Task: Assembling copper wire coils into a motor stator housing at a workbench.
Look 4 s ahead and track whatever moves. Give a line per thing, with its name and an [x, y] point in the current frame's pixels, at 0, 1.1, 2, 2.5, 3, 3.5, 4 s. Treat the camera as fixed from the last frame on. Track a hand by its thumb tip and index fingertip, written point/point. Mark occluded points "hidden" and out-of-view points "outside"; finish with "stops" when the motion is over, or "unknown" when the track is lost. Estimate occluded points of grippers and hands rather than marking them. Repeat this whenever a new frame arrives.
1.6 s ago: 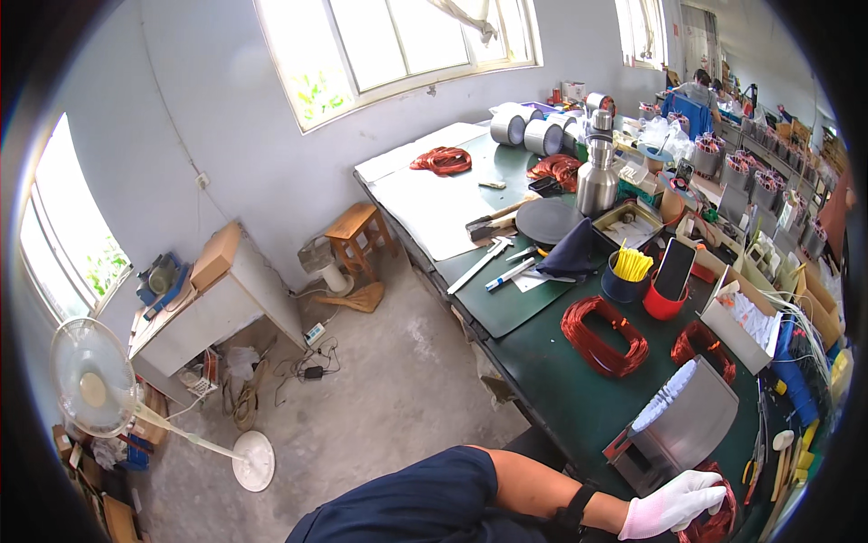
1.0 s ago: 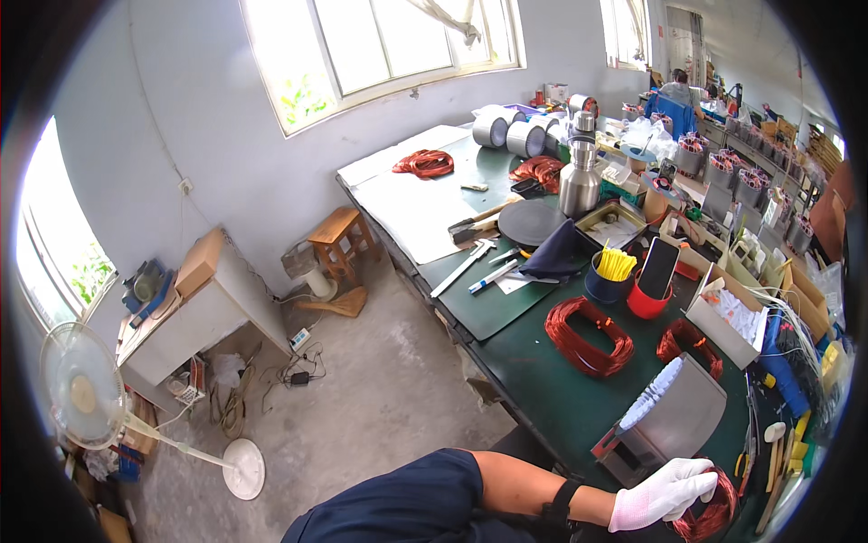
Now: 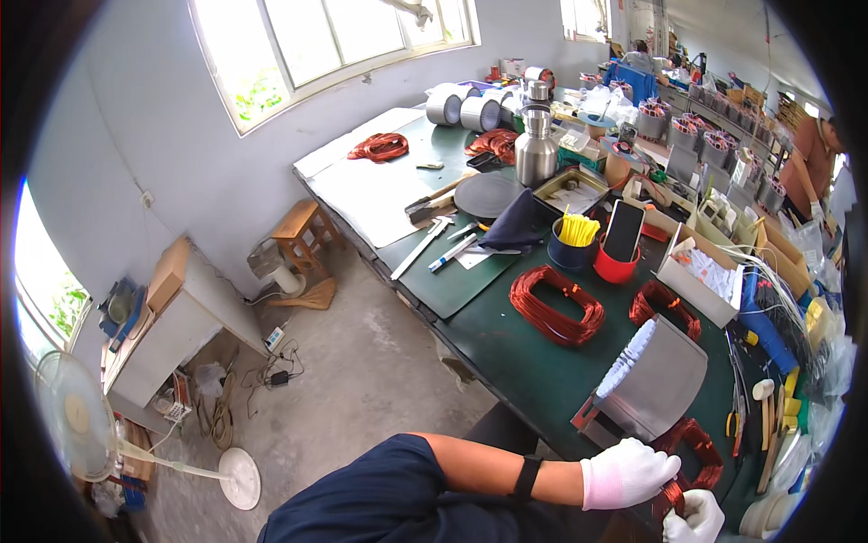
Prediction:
copper wire coil: [670, 500] [669, 487] [705, 441] [696, 414] [690, 415] [681, 417] [678, 410]
steel stator with white slot liners: [654, 377] [654, 377] [618, 356] [611, 361] hidden hidden hidden
left hand: [657, 479]/[658, 467] [656, 475]/[659, 470] [560, 331]/[562, 314] [563, 328]/[585, 317] unknown
right hand: [673, 509]/[679, 495] [626, 498]/[622, 502] [680, 455]/[730, 424] [670, 429]/[719, 394] [666, 430]/[711, 395] [658, 430]/[703, 398] [659, 420]/[698, 395]

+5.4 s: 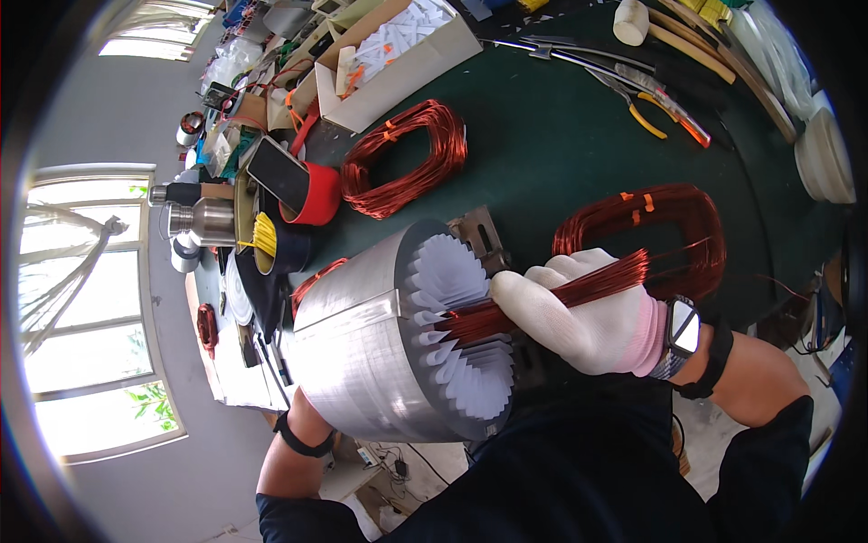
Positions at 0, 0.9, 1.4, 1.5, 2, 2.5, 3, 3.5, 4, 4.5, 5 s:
copper wire coil: [563, 295] [561, 285] [551, 290] [544, 287] [489, 307] hidden hidden hidden hidden hidden hidden
steel stator with white slot liners: hidden hidden hidden hidden [406, 326] [413, 323] [424, 323] [418, 319] [415, 322] [422, 315] [422, 313]
right hand: [528, 312]/[479, 284] [486, 307]/[500, 310] [512, 323]/[476, 298] [507, 337]/[473, 311] [537, 298]/[497, 274] [494, 292]/[485, 285] [499, 285]/[493, 278] [501, 279]/[499, 269] [496, 280]/[492, 268] [496, 271]/[499, 259] [497, 270]/[497, 260]

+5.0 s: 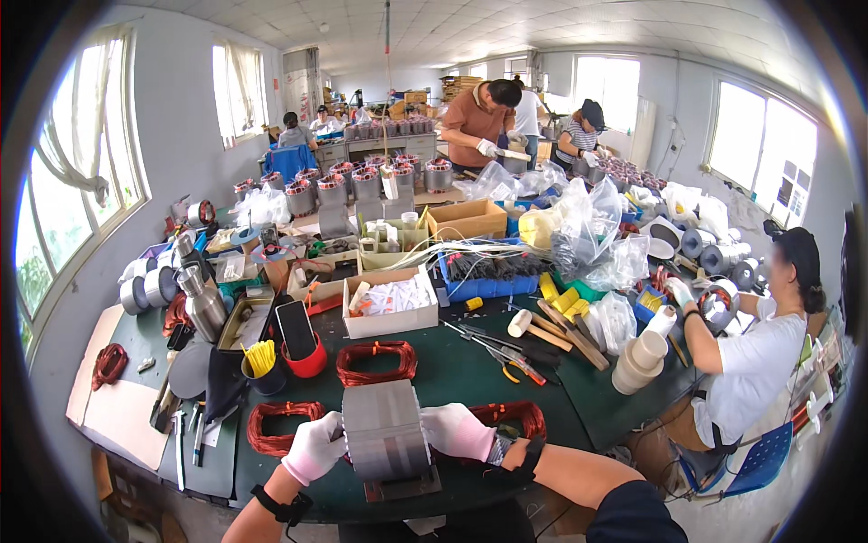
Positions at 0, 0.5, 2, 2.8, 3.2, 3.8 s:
left hand: [348, 440]/[348, 427] [350, 435]/[348, 425] [334, 454]/[332, 448] [358, 286]/[353, 290] [377, 329]/[379, 321] [357, 348]/[361, 334]

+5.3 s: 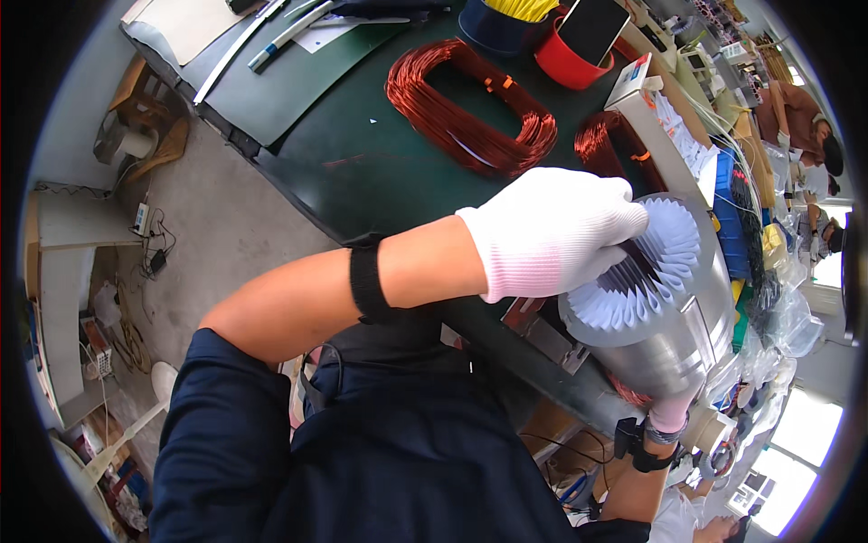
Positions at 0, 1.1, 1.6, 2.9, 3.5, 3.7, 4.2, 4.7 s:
copper wire coil: [628, 271] [612, 262] [609, 265] [640, 280] [636, 274] [639, 274] [644, 280] [636, 275]
left hand: [610, 248]/[620, 236] [566, 258]/[584, 243] [551, 266]/[588, 249] [595, 253]/[607, 242] [595, 242]/[599, 229] [601, 244]/[606, 232] [604, 253]/[609, 239] [592, 244]/[600, 231]

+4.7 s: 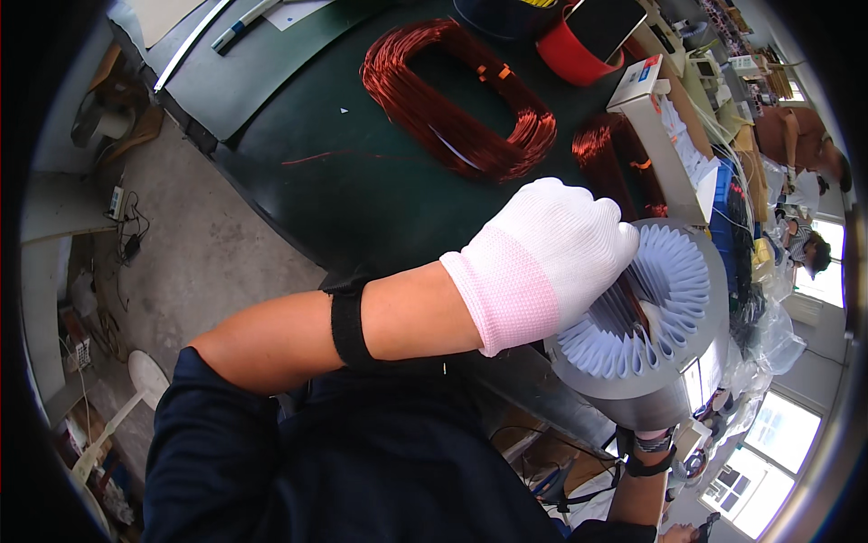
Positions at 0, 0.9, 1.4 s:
left hand: [584, 263]/[596, 250] [573, 248]/[581, 248] [542, 246]/[567, 237]

